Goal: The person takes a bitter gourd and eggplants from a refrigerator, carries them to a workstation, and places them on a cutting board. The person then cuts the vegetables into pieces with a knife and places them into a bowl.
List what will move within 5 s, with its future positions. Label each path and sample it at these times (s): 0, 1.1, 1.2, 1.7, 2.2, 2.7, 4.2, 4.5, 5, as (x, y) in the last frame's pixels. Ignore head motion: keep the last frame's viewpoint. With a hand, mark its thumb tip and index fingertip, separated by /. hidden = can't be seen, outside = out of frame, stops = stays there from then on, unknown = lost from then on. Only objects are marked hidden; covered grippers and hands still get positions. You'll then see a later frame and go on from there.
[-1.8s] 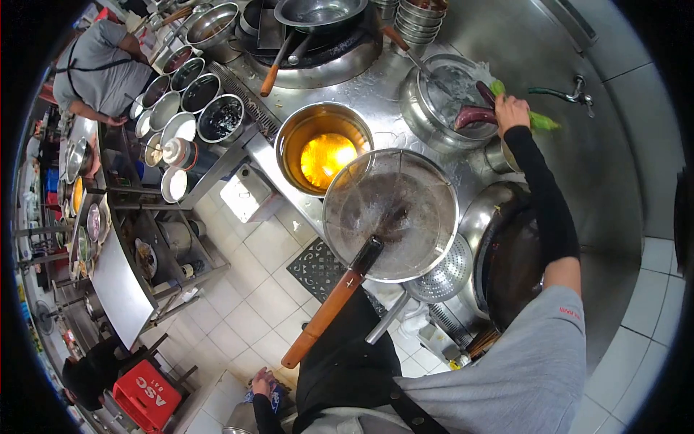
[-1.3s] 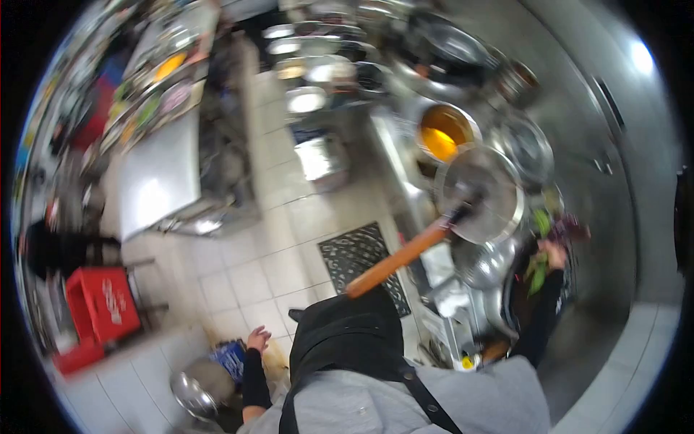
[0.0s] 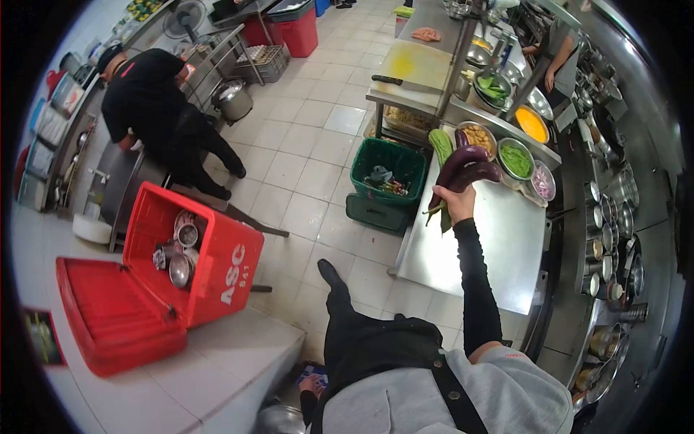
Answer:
green bitter gourd: (442, 152) hidden hidden (423, 39) (421, 34) (421, 34) (420, 52) (415, 36) (414, 37)
long purple eggplant: (460, 163) (415, 47) (423, 45) (429, 55) (428, 40) (437, 49) (435, 42) stops
dark purple eggplant: (477, 174) (439, 60) (436, 55) (433, 68) (430, 54) (440, 53) (434, 56) stops
black-handled kitchen knife: (403, 82) (403, 82) (403, 82) (403, 82) (416, 83) (405, 85) (392, 70) (394, 80) (392, 68)
left hand: (314, 374)/(315, 371) (271, 89)/(273, 90) (276, 82)/(278, 84) (346, 37)/(353, 38) (400, 43)/(410, 43) (412, 50)/(425, 54) (416, 73)/(421, 77) (416, 56)/(421, 57) (419, 51)/(426, 52)
right hand: (436, 189)/(449, 179) (395, 48)/(414, 52) (406, 46)/(425, 49) (415, 57)/(424, 60) (388, 79)/(394, 80) (384, 78)/(381, 84) (370, 63)/(363, 67) (372, 73)/(365, 78) (368, 60)/(360, 64)

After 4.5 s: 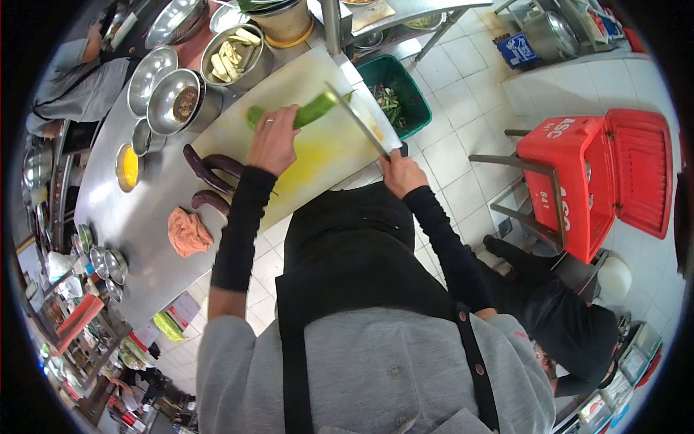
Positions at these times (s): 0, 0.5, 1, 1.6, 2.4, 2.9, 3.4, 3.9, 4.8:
green bitter gourd: (295, 116) (273, 148) (281, 144) (268, 129) (269, 133) (267, 133) (253, 135) (244, 130) (288, 125)
black-handled kitchen knife: (360, 124) (358, 132) (345, 140) (351, 131) (326, 168) (327, 163) (317, 165) (330, 165) (359, 154)
left hand: (293, 128)/(295, 107) (262, 151)/(247, 147) (274, 146)/(257, 138) (249, 102)/(238, 92) (254, 106)/(238, 98) (253, 108)/(239, 98) (236, 116)/(222, 107) (220, 113)/(199, 110) (274, 92)/(267, 74)
right hand: (383, 160)/(395, 161) (383, 177)/(399, 180) (367, 179)/(382, 182) (381, 177)/(396, 176) (348, 198)/(372, 200) (350, 189)/(372, 189) (328, 184)/(347, 185) (362, 188)/(379, 187) (388, 200)/(406, 206)

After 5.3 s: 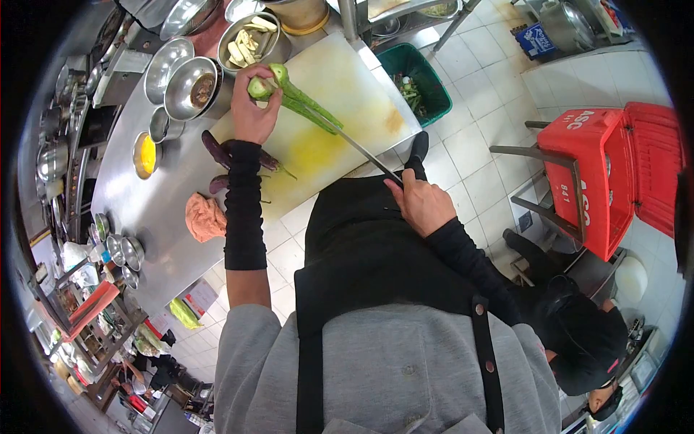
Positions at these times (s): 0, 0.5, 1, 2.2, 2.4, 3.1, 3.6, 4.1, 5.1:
green bitter gourd: (300, 104) (316, 114) (341, 116) (287, 112) (299, 92) stops
long purple eggplant: (217, 152) (217, 152) (217, 152) (217, 152) (217, 152) (232, 159) (268, 156) (263, 152) (263, 152)
dark purple eggplant: (266, 161) (266, 161) (266, 161) (266, 161) (266, 161) (264, 157) (336, 136) (334, 104) (340, 115)
curved purple eggplant: (219, 183) (219, 183) (219, 183) (219, 183) (219, 183) (248, 184) (288, 152) (337, 118) (358, 117)
black-handled kitchen knife: (364, 152) (369, 157) (348, 126) (342, 137) (372, 143) (380, 130) (391, 117) (402, 113) (390, 121)
left hand: (277, 91)/(268, 74) (301, 107)/(300, 90) (339, 111)/(346, 103) (261, 86)/(248, 76) (246, 122)/(221, 105) (239, 185)/(249, 169) (325, 161)/(321, 133) (341, 124)/(314, 84) (357, 127)/(349, 113)
right hand: (390, 186)/(413, 187) (386, 182)/(410, 186) (356, 145)/(371, 149) (369, 159)/(383, 158) (416, 175)/(434, 174) (408, 167)/(425, 172) (409, 160)/(423, 169) (413, 153)/(426, 162) (414, 170)/(432, 176)

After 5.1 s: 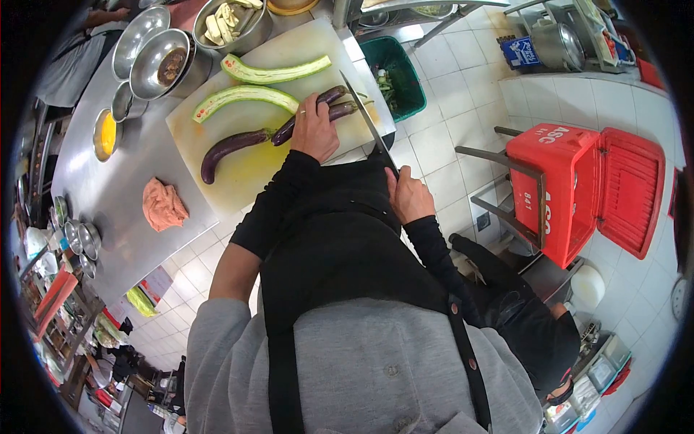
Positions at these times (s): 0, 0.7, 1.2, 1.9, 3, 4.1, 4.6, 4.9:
long purple eggplant: (230, 144) (230, 144) (230, 144) (288, 149) (278, 147) (211, 173) (212, 171) (219, 167)
dark purple eggplant: (314, 106) (314, 121) (223, 89) (229, 96) stops
curved purple eggplant: (334, 112) (328, 129) (241, 99) (236, 114) stops
black-handled kitchen knife: (368, 119) (362, 114) (378, 98) (391, 123) (390, 99) (289, 151) stops
left hand: (332, 121)/(325, 106) (329, 136)/(322, 119) (248, 102)/(246, 87) (287, 159)/(289, 138) (279, 160)/(289, 136) (210, 179)/(201, 159) (213, 179)/(203, 157) (216, 174)/(211, 151)
right hand: (387, 173)/(404, 180) (389, 154)/(405, 158) (393, 146)/(406, 155) (402, 175)/(416, 184) (417, 140)/(430, 145) (324, 185)/(344, 182) (320, 190)/(339, 187) (320, 190)/(340, 187)

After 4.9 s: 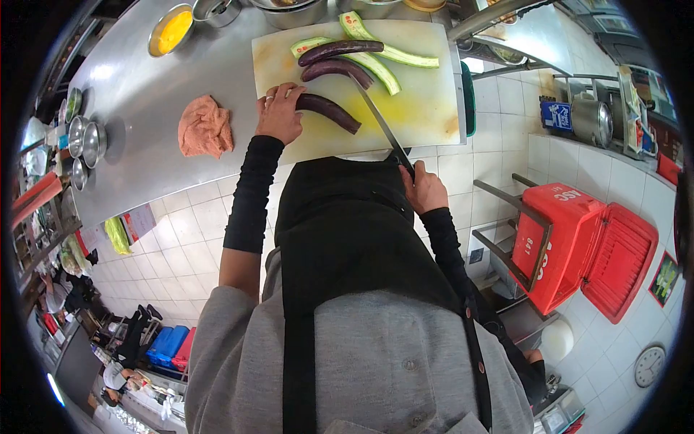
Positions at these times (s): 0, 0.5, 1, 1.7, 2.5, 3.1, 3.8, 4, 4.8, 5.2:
black-handled kitchen knife: (381, 122) (381, 122) (382, 122) (398, 125) (384, 131) (389, 130) (374, 128) (377, 128) (360, 138) (347, 132)
left hand: (296, 114)/(303, 89) (300, 115)/(309, 90) (302, 116)/(311, 91) (323, 116)/(317, 102) (293, 120)/(299, 95) (292, 119)/(290, 101) (302, 118)/(291, 107) (305, 121)/(293, 107) (310, 130)/(298, 118) (306, 132)/(295, 114)
right hand: (402, 169)/(418, 174) (403, 170)/(418, 175) (403, 169)/(419, 174) (411, 170)/(426, 176) (406, 178)/(421, 182) (410, 177)/(425, 180) (400, 176)/(415, 181) (400, 177)/(417, 182) (391, 182)/(409, 185) (374, 169)/(390, 172)

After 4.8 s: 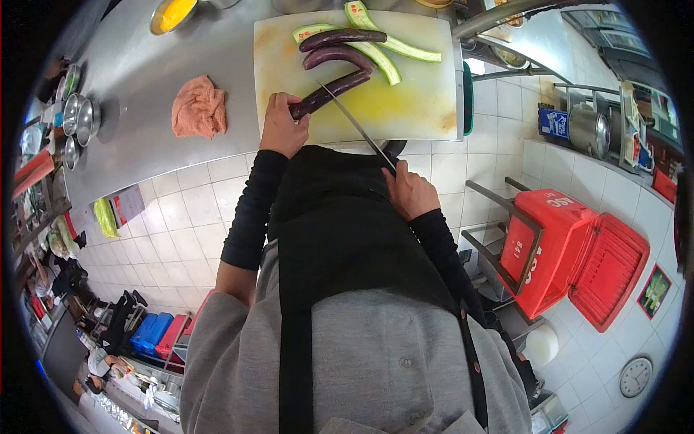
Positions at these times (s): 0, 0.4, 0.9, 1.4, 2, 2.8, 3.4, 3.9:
long purple eggplant: (327, 92) (310, 101) (295, 99) (300, 100) (298, 98) (301, 100) (295, 112) (294, 117)
black-handled kitchen knife: (357, 126) (344, 119) (340, 120) (337, 116) (325, 117) (326, 114) (323, 122) (317, 130)
left hand: (306, 115)/(294, 102) (302, 117)/(292, 98) (301, 94)/(278, 80) (296, 101)/(292, 88) (294, 98)/(289, 89) (290, 108)/(297, 96) (286, 115)/(290, 104) (285, 113)/(290, 89)
right hand: (385, 172)/(403, 177) (368, 159)/(384, 162) (366, 160)/(384, 163) (364, 156)/(386, 156) (352, 154)/(373, 155) (347, 143)/(364, 145) (357, 159)/(378, 160) (339, 162)/(359, 164)

